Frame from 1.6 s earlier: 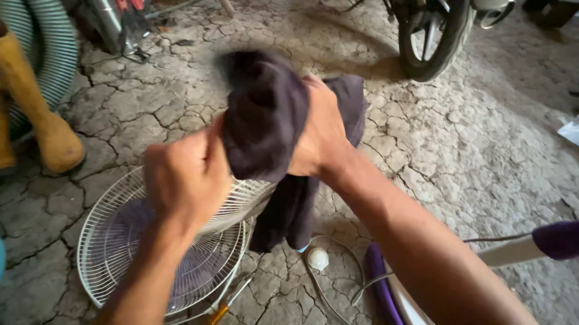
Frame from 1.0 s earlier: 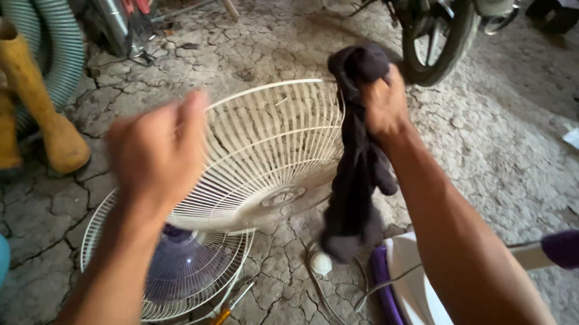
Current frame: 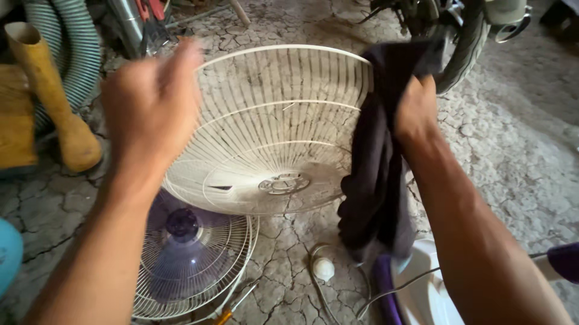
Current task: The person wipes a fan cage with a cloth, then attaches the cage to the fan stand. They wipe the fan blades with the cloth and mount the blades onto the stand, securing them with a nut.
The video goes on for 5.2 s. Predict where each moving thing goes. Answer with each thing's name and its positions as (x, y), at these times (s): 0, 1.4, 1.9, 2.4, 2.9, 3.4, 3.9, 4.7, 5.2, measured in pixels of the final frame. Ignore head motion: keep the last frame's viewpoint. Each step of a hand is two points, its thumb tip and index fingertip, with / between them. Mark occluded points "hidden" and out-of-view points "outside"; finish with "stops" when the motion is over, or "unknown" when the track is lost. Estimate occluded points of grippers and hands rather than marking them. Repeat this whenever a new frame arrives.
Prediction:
dark cloth with light blue trim: (380, 153) (408, 139) (320, 171) (325, 140) (290, 164) (360, 150) (370, 132) (273, 156) (268, 106)
white rear fan cage with open hub: (271, 135) (290, 112) (261, 142) (277, 159) (271, 164) (273, 152) (257, 128) (310, 139) (269, 187)
left hand: (191, 51)/(191, 103) outside/(263, 31) (239, 66)/(231, 116) (225, 95)/(230, 149) (220, 109)/(231, 161) (175, 134)/(183, 168) (158, 164)/(170, 176) (204, 194)/(210, 199) (196, 147)/(211, 183)
right hand: (396, 65)/(382, 64) (430, 63)/(418, 68) (345, 84)/(352, 51) (328, 101)/(342, 55) (301, 126)/(313, 77) (410, 71)/(399, 73) (448, 69)/(436, 69) (271, 175)/(267, 149) (270, 134)/(287, 103)

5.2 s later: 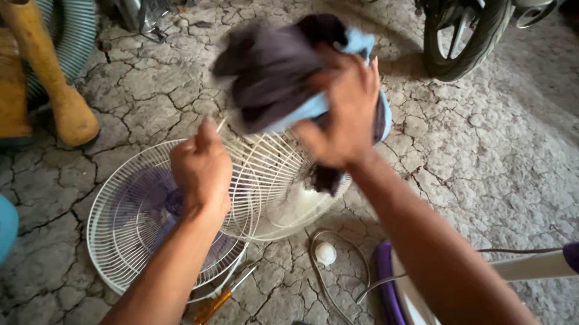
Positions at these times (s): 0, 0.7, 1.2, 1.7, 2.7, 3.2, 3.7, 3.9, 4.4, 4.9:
dark cloth with light blue trim: (289, 81) (266, 128) (369, 95) (353, 105) (254, 125) (339, 103) (315, 135) (350, 114) (364, 155) (262, 209)
white rear fan cage with open hub: (280, 167) (263, 209) (291, 111) (257, 80) (326, 97) (259, 114) (276, 107) (282, 122) (277, 105) (256, 99)
left hand: (209, 120)/(223, 158) (218, 99)/(234, 116) (187, 106)/(196, 133) (170, 126)/(176, 134) (203, 138)/(229, 126) (177, 155)/(191, 160) (213, 174)/(217, 181) (215, 175)/(217, 182) (204, 174)/(199, 177) (184, 171)/(181, 180)
right hand: (290, 110)/(309, 79) (272, 168)/(267, 94) (372, 65)/(403, 37) (360, 103)/(371, 82) (269, 140)/(275, 104) (397, 109)/(397, 81) (305, 170)/(327, 137) (358, 139)/(375, 114) (355, 139)/(355, 134) (287, 180)/(287, 164)

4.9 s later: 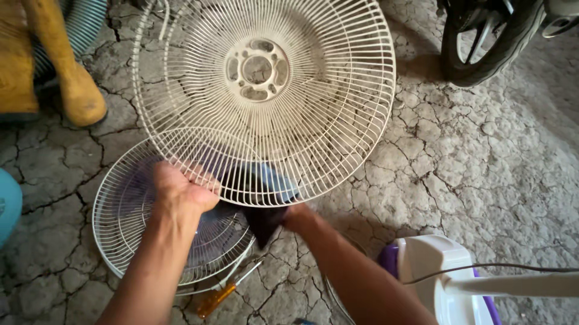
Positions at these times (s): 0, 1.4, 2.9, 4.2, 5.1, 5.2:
dark cloth with light blue trim: (262, 199) (216, 187) (216, 187) hidden hidden hidden
white rear fan cage with open hub: (262, 86) (363, 126) (182, 184) (226, 169) stops
white and purple fan stand: (525, 285) (525, 285) (525, 285) (525, 285) outside outside
left hand: (184, 155)/(181, 164) (297, 127)/(255, 112) (120, 229)/(100, 218) outside outside outside
right hand: (289, 170)/(290, 155) (482, 166)/(448, 189) (202, 272)/(216, 251) (522, 219)/outside (436, 239)/(433, 246) (437, 237)/(433, 250)

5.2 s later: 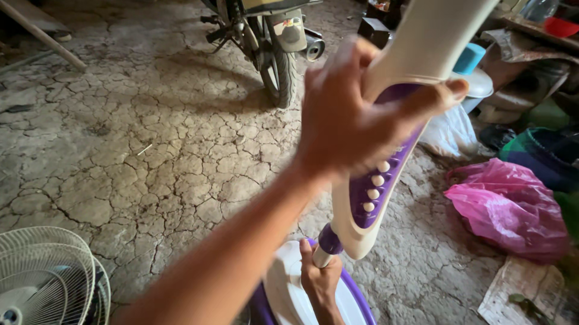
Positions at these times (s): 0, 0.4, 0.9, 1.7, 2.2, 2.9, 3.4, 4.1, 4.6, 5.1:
white and purple fan stand: (378, 172) (395, 140) (345, 211) (342, 323) (313, 321) outside (316, 324) (277, 290) outside outside
left hand: (445, 99)/(396, 73) (461, 35)/(446, 7) (312, 156)/(303, 153) (308, 288)/(310, 283) (292, 289)/(290, 285) (312, 294)/(310, 291) (241, 260)/(213, 231) (257, 258)/(214, 226) (199, 271)/(180, 244) outside
right hand: (305, 244)/(306, 258) (329, 251)/(330, 263) outside outside outside outside/(331, 289) outside/(327, 295) outside/(284, 249) (241, 281)/(255, 227) (104, 312)/(123, 309)

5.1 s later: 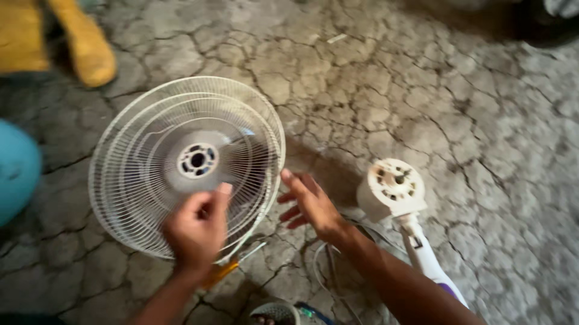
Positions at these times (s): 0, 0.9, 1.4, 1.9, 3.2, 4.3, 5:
white rear fan cage with open hub: (188, 164) (319, 119) (396, 170) (398, 176) stops
left hand: (226, 190)/(216, 197) (205, 112)/(205, 93) (304, 123)/(303, 104) (307, 128)/(308, 114) (305, 135)/(305, 127) (305, 145)/(299, 129) (315, 137)/(301, 122)
right hand: (288, 177)/(289, 178) (443, 188)/(430, 169) (552, 194)/(533, 185) (536, 192)/(517, 186) (506, 183)/(491, 186) (502, 187)/(498, 193) (500, 197)/(498, 199)

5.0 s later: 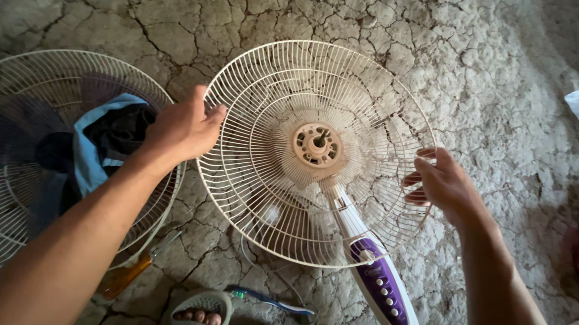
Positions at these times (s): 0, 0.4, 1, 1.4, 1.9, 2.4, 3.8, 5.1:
white plastic nut: (271, 214) (271, 214) (271, 214) hidden hidden hidden (271, 309) (315, 145)
left hand: (220, 111)/(201, 91) (242, 121)/(220, 80) (326, 155)/(318, 130) (325, 143)/(317, 136) (324, 141)/(318, 131) (324, 143)/(318, 133) (307, 156)/(317, 140) (296, 158)/(305, 131)
right hand: (418, 159)/(416, 160) (418, 150)/(433, 139) (268, 273)/(272, 277) (278, 235)/(277, 229) (273, 225)/(268, 208) (290, 236)/(283, 230) (293, 297)/(287, 285) (316, 158)/(307, 129)

